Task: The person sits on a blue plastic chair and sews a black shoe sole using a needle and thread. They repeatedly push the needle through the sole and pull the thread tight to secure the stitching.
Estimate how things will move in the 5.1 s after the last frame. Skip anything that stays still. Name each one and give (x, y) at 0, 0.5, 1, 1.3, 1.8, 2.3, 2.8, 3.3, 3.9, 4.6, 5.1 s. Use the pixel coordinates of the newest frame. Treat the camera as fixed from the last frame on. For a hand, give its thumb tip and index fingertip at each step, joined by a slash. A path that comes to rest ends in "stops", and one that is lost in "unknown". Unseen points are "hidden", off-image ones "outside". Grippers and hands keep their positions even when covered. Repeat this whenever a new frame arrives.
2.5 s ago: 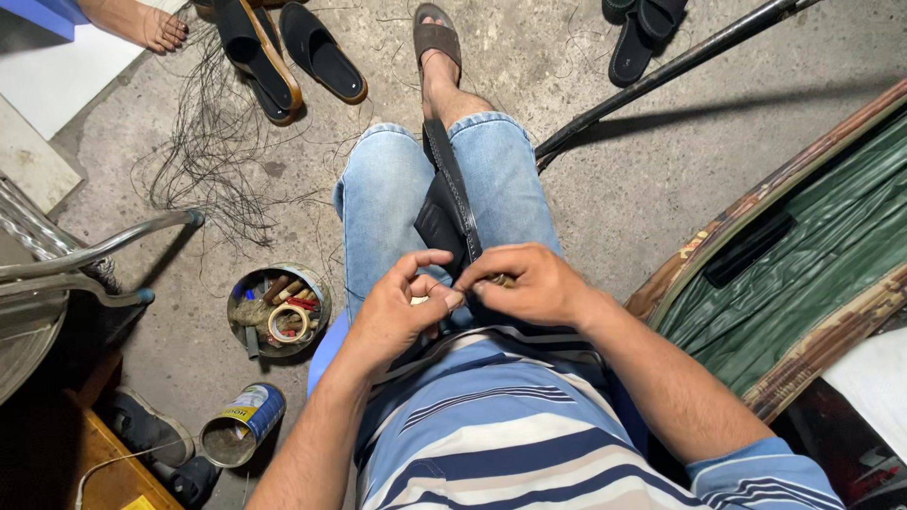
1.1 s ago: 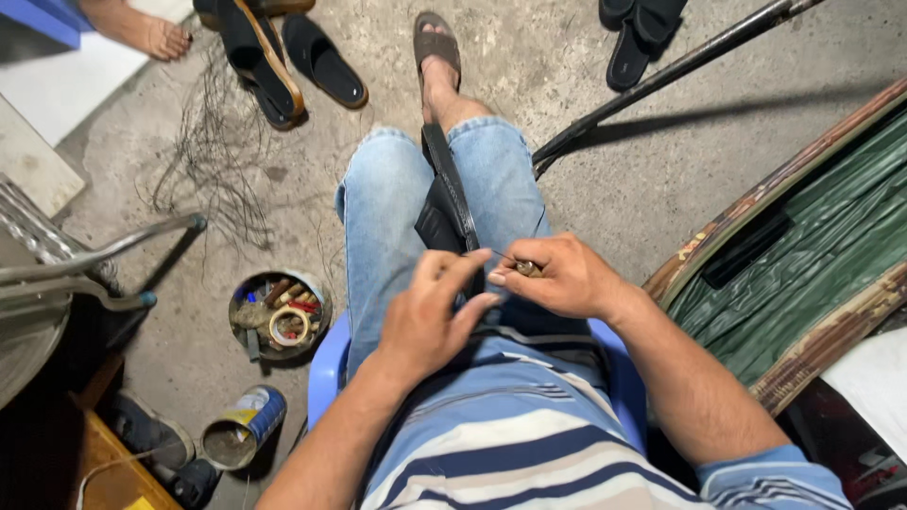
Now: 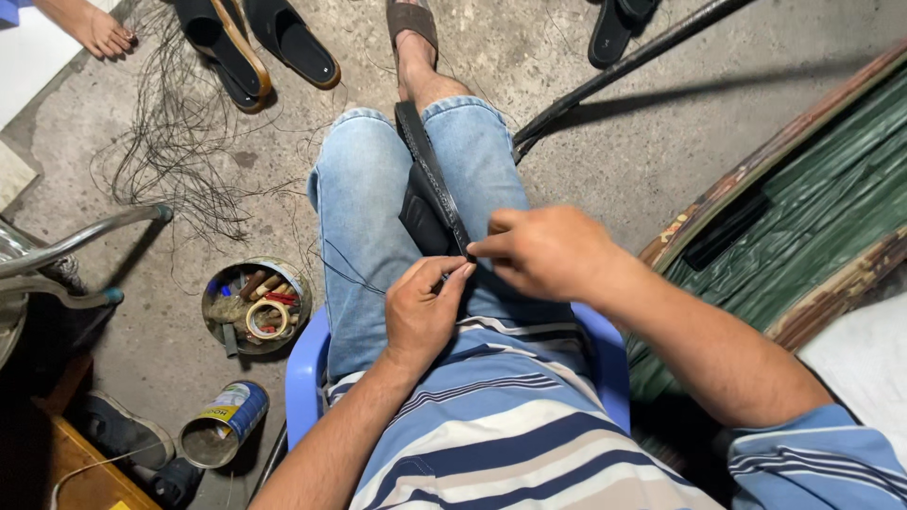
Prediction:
sewing awl needle: (476, 256) (468, 258) (469, 258) (522, 243) (480, 270) (621, 169) (501, 249) (487, 228) (468, 251) (472, 251) (470, 281)
black sewing thread: (371, 285) (431, 284) (346, 290) (485, 247) (446, 276) (474, 261) (464, 260) (388, 261) (361, 269) (367, 270) (342, 287)
left hand: (467, 266)/(467, 262) (429, 301)/(423, 299) (448, 275)/(456, 242) (442, 256)/(465, 230) (435, 294)/(430, 252) (426, 291)/(435, 267) (445, 276)/(451, 257) (312, 251)/(347, 253) (458, 271)/(454, 263) (466, 265)/(467, 261) (437, 321)/(441, 319)
right hand: (500, 268)/(479, 257) (485, 271)/(471, 262) (486, 269)/(467, 256) (551, 263)/(516, 239) (473, 273)/(455, 270) (590, 146)/(604, 112) (469, 260)/(466, 255) (493, 235)/(474, 226) (501, 256)/(472, 249) (485, 264)/(483, 254) (486, 293)/(467, 281)

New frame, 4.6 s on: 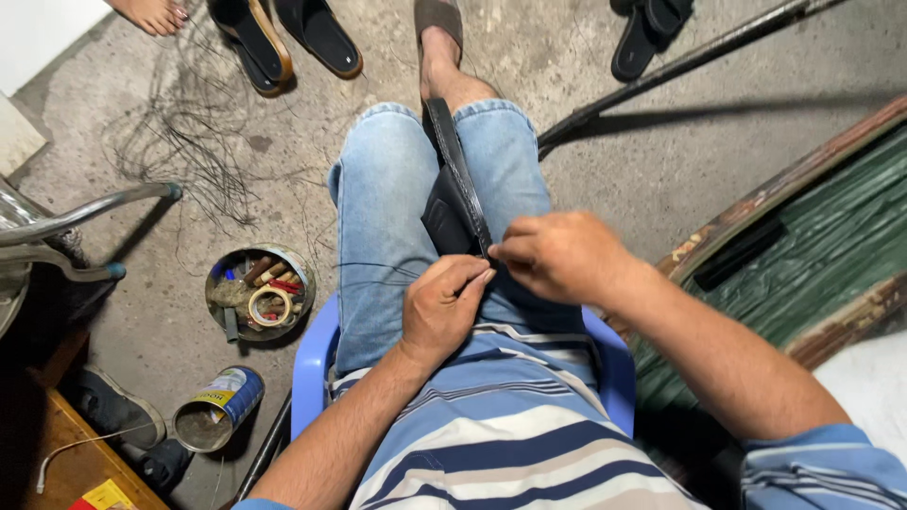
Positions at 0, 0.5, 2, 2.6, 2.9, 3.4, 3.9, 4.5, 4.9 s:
black slide sandal: (456, 193) (457, 209) (457, 216) (460, 216) (457, 213) (458, 217) stops
sewing awl needle: (495, 256) (491, 286) (541, 273) (529, 283) (492, 300) (626, 233) (532, 284) (518, 294) (494, 283)
black sewing thread: (390, 268) (365, 285) (379, 288) (382, 289) (378, 291) (462, 297) (490, 289) (485, 311) (393, 283)
left hand: (489, 271)/(491, 266) (458, 325)/(462, 323) (461, 301)/(456, 277) (467, 320)/(462, 284) (462, 312)/(454, 277) (440, 313)/(452, 301) (478, 316)/(461, 273) (487, 318)/(500, 297) (255, 272)/(194, 269)
right hand: (507, 270)/(505, 260) (506, 300)/(487, 286) (514, 286)/(511, 277) (510, 292)/(500, 297) (481, 308)/(468, 296) (594, 219)/(611, 178) (501, 297)/(495, 288) (494, 308)/(493, 298) (516, 296)/(495, 281)

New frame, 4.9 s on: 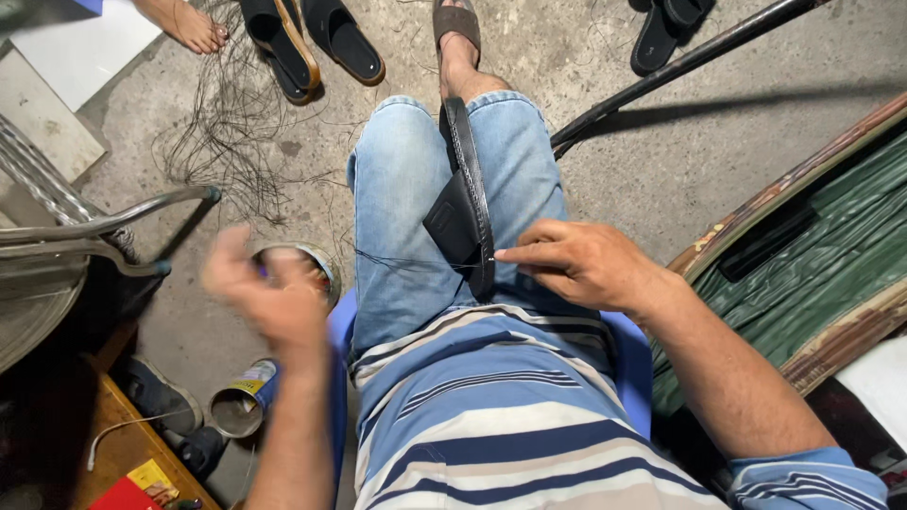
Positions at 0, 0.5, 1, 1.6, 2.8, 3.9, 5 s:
sewing awl needle: (497, 259) (495, 260) (503, 258) (497, 260) (540, 257) (532, 257) (497, 250)
black sewing thread: (404, 264) (383, 276) (386, 278) (470, 265) (388, 280) (492, 256) (409, 252)
left hand: (277, 250)/(223, 243) (484, 273)/(482, 266) (496, 268)/(498, 262) (459, 286)/(463, 284) (486, 284)/(487, 244) (466, 295)/(484, 301) (293, 246)/(305, 208)
right hand: (518, 271)/(498, 257) (529, 269)/(500, 260) (528, 271)/(508, 258) (515, 272)/(499, 262) (510, 261)/(518, 274) (504, 260)/(501, 256) (515, 264)/(499, 248)

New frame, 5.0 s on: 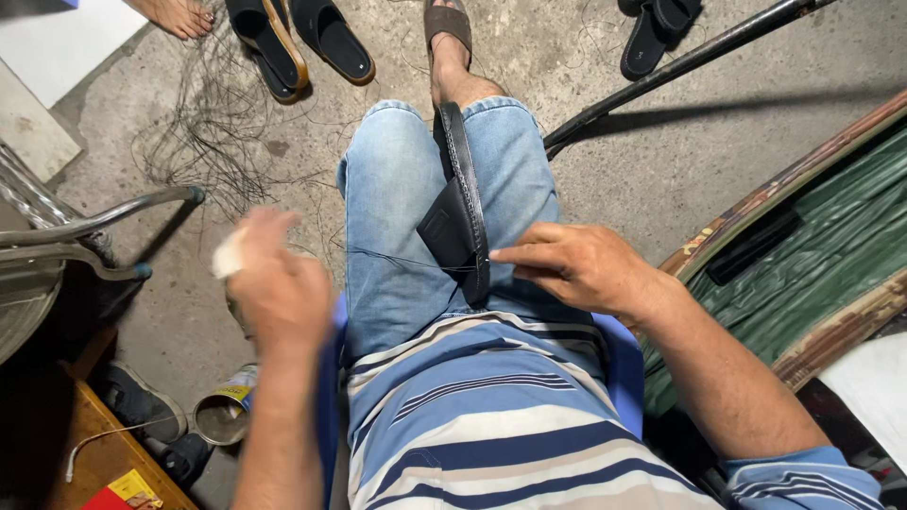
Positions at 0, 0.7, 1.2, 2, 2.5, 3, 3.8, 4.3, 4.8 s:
sewing awl needle: (493, 259) (497, 258) (496, 264) (491, 262) (550, 263) (558, 246) (516, 267) (479, 274) (658, 187)
black sewing thread: (404, 261) (382, 274) (375, 276) (376, 278) (507, 261) (504, 257) (478, 270) (455, 284) (517, 257)
left hand: (284, 255)/(296, 217) (490, 268)/(492, 262) (481, 278)/(486, 271) (479, 280)/(467, 258) (466, 263)/(479, 239) (466, 286)/(448, 248) (465, 264)/(451, 226) (469, 304)/(480, 301) (473, 275)/(471, 259)
right hand: (512, 274)/(496, 258) (520, 274)/(506, 268) (511, 278)/(500, 267) (505, 271)/(496, 264) (536, 275)/(522, 237) (529, 245)/(525, 235) (484, 279)/(487, 272) (483, 278)/(473, 266) (634, 165)/(647, 133)

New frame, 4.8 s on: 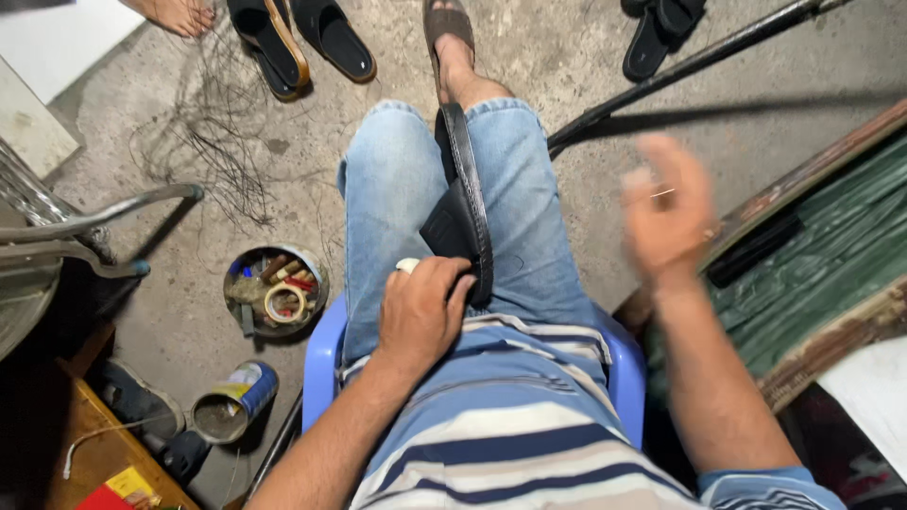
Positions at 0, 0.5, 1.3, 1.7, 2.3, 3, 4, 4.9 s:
sewing awl needle: (659, 194) (529, 257) (519, 273) (490, 261) stops
black sewing thread: (517, 262) (490, 271) (484, 289) (403, 265) (380, 274) (378, 272) (377, 268) (397, 275)
left hand: (473, 280)/(471, 264) (443, 333)/(454, 342) (487, 298)/(497, 276) (293, 245)/(262, 227) (488, 273)/(488, 267) (485, 275)/(485, 267) (445, 273)/(449, 261) (477, 279)/(463, 268)
right hand: (635, 171)/(649, 140) (504, 262)/(499, 259) (487, 290)/(490, 282) (513, 272)/(493, 258) (515, 276)/(499, 267) (505, 267)/(499, 261) (503, 259)/(496, 259) (499, 265)/(491, 265)

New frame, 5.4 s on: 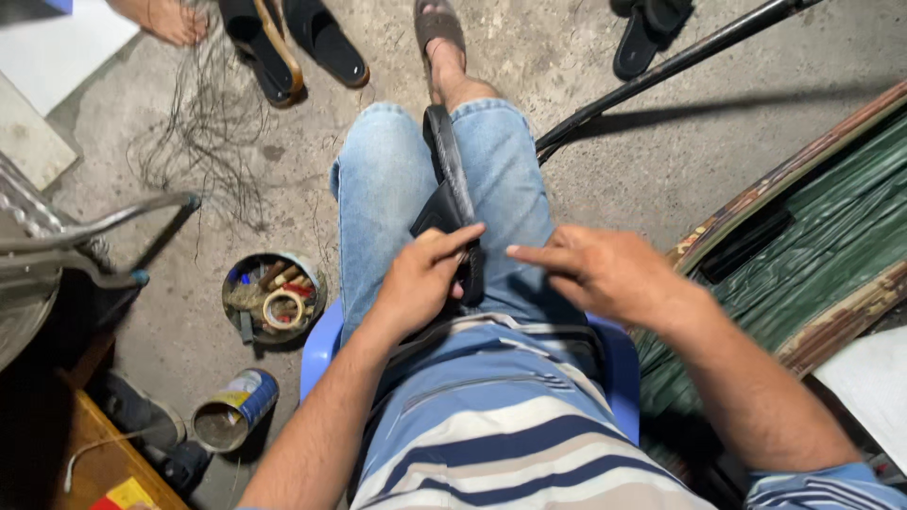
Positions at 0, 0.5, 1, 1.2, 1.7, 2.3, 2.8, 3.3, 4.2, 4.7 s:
black slide sandal: (449, 201) (446, 203) (435, 214) (436, 207) (433, 204) (417, 194) (412, 194) (412, 191) (419, 196) (430, 202)
sewing awl needle: (524, 261) (617, 273) (519, 266) (474, 270) (459, 271) (440, 260) (430, 254) (430, 252) (427, 259) (432, 260)
black sewing thread: (495, 259) (538, 247) (401, 281) (433, 291) hidden hidden hidden hidden hidden (399, 276)
left hand: (452, 259)/(478, 228) (486, 273)/(489, 247) (388, 266)/(370, 257) (473, 302)/(434, 273) (457, 296)/(441, 281) (438, 288)/(432, 267) (435, 281)/(425, 268) (424, 275)/(418, 264) (431, 289)/(419, 270) (380, 301)/(381, 264)
right hand: (553, 281)/(512, 253) (656, 250)/(651, 213) (524, 275)/(510, 257) (493, 279)/(476, 267) (480, 278)/(458, 269) (450, 265)/(433, 255) (438, 257)/(424, 250) (446, 261)/(424, 244) (430, 264)/(420, 254) (440, 270)/(431, 259)

